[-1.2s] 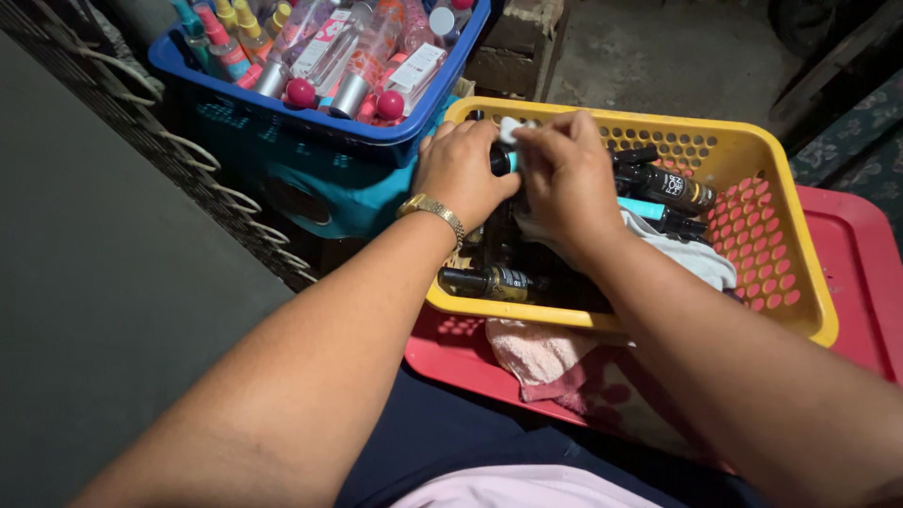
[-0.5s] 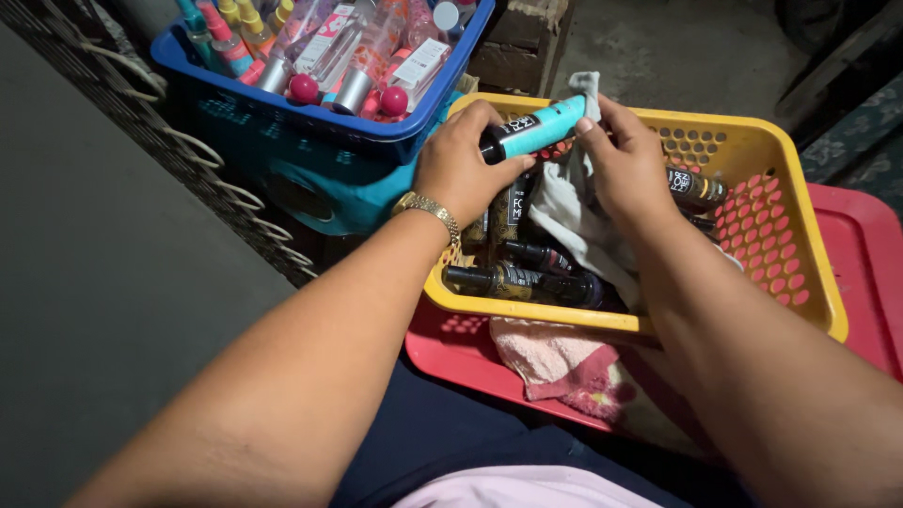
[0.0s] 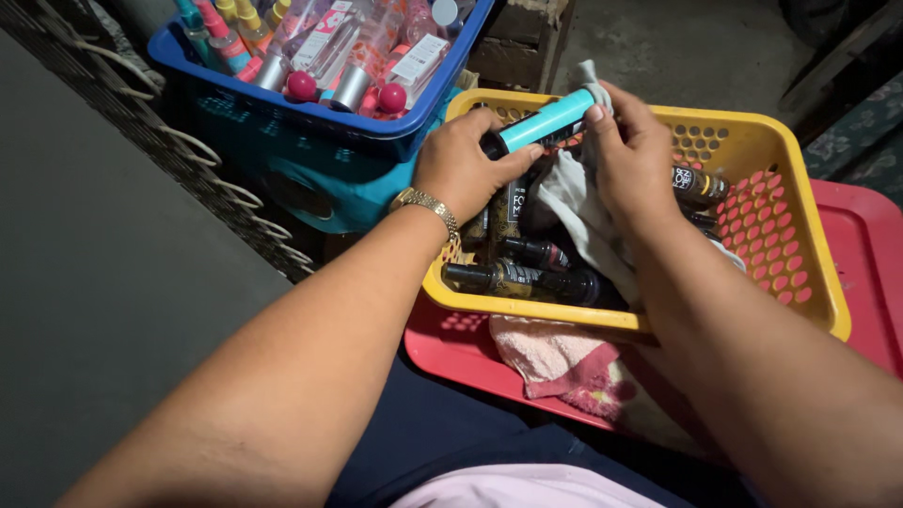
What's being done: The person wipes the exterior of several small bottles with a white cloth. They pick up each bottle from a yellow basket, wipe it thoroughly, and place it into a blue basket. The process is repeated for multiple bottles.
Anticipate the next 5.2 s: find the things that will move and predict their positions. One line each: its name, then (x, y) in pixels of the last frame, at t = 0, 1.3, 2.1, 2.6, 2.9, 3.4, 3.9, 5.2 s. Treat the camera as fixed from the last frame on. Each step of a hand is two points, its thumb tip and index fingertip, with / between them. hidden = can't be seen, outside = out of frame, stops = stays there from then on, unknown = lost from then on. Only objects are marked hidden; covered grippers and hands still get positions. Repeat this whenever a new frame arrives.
teal and black spray bottle: (542, 124) (543, 150) (564, 127) (537, 79) (526, 74) (497, 141) (528, 145) (509, 157)
white cloth: (584, 212) (568, 226) (578, 202) (574, 229) (570, 233) (588, 244) (576, 232) (553, 235)
left hand: (540, 154)/(501, 132) (546, 149)/(518, 136) (545, 155)/(517, 136) (528, 158)/(507, 121) (512, 138)/(506, 115) (493, 101)/(472, 100) (537, 164)/(500, 136) (537, 164)/(510, 116)
right hand: (590, 109)/(592, 89) (580, 106)/(585, 122) (653, 91)/(604, 89) (521, 83)/(517, 80) (513, 120)/(511, 101) (526, 153)/(529, 179) (586, 107)/(579, 131) (541, 142)/(531, 112)

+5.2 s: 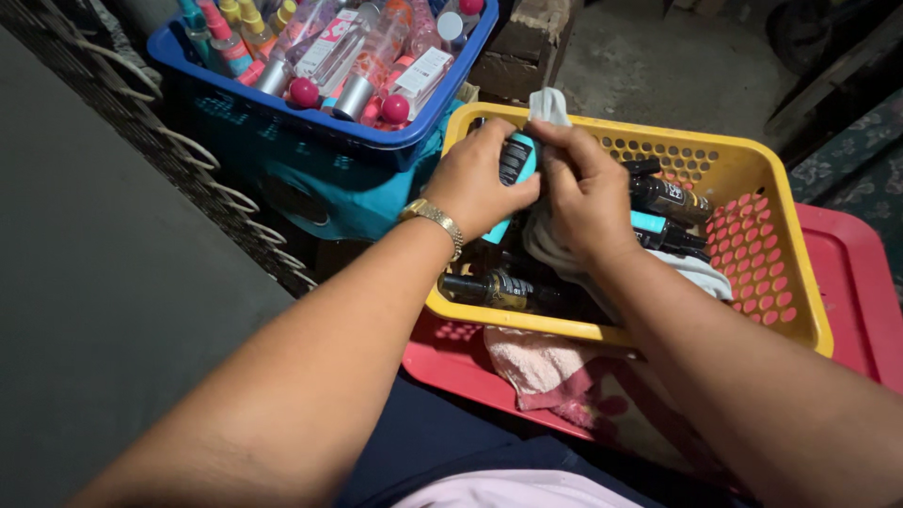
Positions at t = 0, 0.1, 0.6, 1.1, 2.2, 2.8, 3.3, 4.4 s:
white cloth: (556, 247) (553, 244) (551, 243) (554, 236) (554, 245) (549, 246) (548, 244) (660, 268)
left hand: (542, 177)/(517, 129) (538, 174)/(507, 135) (532, 166)/(517, 119) (530, 173)/(519, 125) (532, 188)/(504, 80) (521, 191)/(515, 89) (527, 191)/(507, 81) (500, 174)/(496, 70)
right hand: (547, 155)/(538, 126) (557, 155)/(549, 137) (557, 149)/(559, 135) (554, 146)/(562, 138) (549, 158)/(553, 142) (544, 165)/(549, 147) (555, 166)/(581, 109) (525, 170)/(532, 136)

